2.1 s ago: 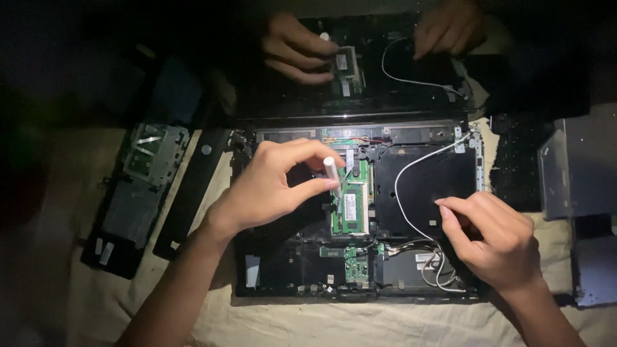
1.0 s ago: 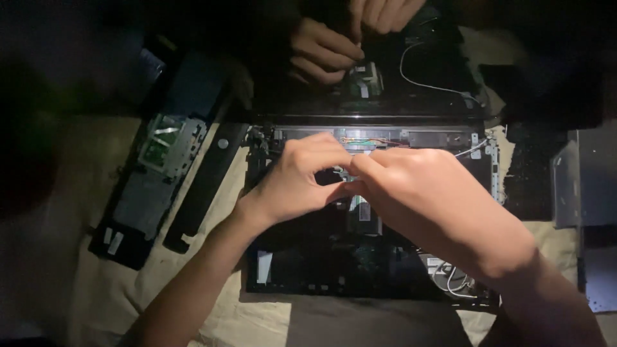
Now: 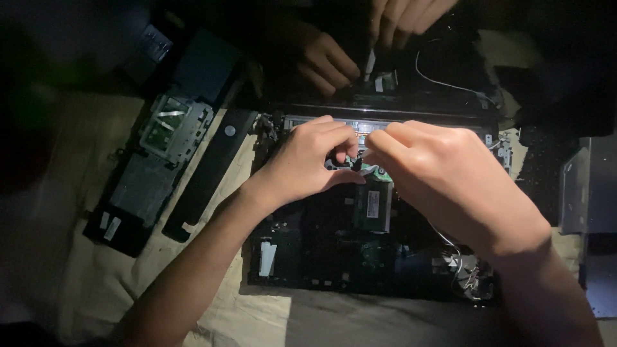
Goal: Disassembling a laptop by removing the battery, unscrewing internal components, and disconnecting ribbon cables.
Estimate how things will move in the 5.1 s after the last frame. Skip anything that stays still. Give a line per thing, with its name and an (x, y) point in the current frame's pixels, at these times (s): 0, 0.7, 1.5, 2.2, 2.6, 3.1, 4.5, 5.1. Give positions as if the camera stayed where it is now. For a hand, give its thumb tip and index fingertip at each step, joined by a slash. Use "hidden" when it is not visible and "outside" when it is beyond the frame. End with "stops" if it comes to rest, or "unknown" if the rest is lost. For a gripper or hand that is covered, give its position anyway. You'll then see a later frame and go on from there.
left hand: (362, 179)/(349, 158) (361, 177)/(353, 156) (353, 162)/(360, 146) (358, 154)/(365, 148) (354, 154)/(358, 137) (357, 163)/(365, 146) (359, 165)/(367, 155) (359, 163)/(367, 152)
right hand: (380, 164)/(383, 154) (384, 153)/(389, 148) (348, 149)/(388, 153) (349, 142)/(398, 160) (388, 152)/(364, 132) (357, 162)/(382, 141) (383, 164)/(382, 158) (392, 161)/(373, 147)

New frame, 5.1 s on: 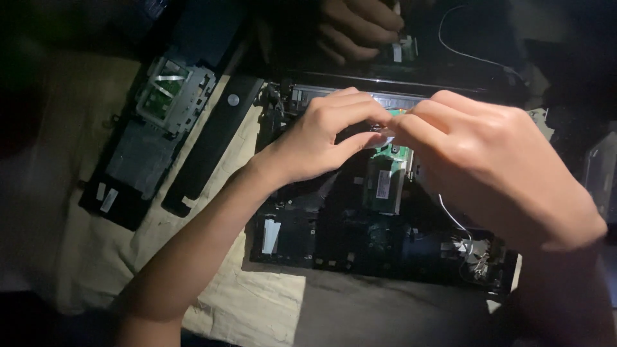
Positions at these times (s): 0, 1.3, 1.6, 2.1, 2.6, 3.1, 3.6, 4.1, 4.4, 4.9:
small white screwdriver: hidden hidden hidden (389, 132) (416, 140) (429, 135) (463, 164) (440, 147) (430, 161) (430, 163)
black cable connector with white pull tab: (384, 141) hidden hidden hidden (394, 136) (398, 137) (397, 137) (388, 142) (377, 126) (376, 127)
left hand: (376, 138)/(387, 125) (371, 145)/(379, 132) (375, 142)/(381, 123) (369, 145)/(380, 126) (380, 151)/(398, 125) (373, 143)/(398, 126) (378, 138)/(394, 129) (377, 147)/(393, 130) (365, 125)/(378, 105) (363, 123)/(374, 111)
right hand: (417, 136)/(397, 119) (390, 140)/(398, 133) (371, 129)/(410, 134) (363, 139)/(396, 126) (424, 148)/(442, 140) (420, 145)/(435, 137) (491, 172)/(496, 155) (460, 157)/(456, 143) (441, 169)/(443, 153) (435, 168)/(446, 157)

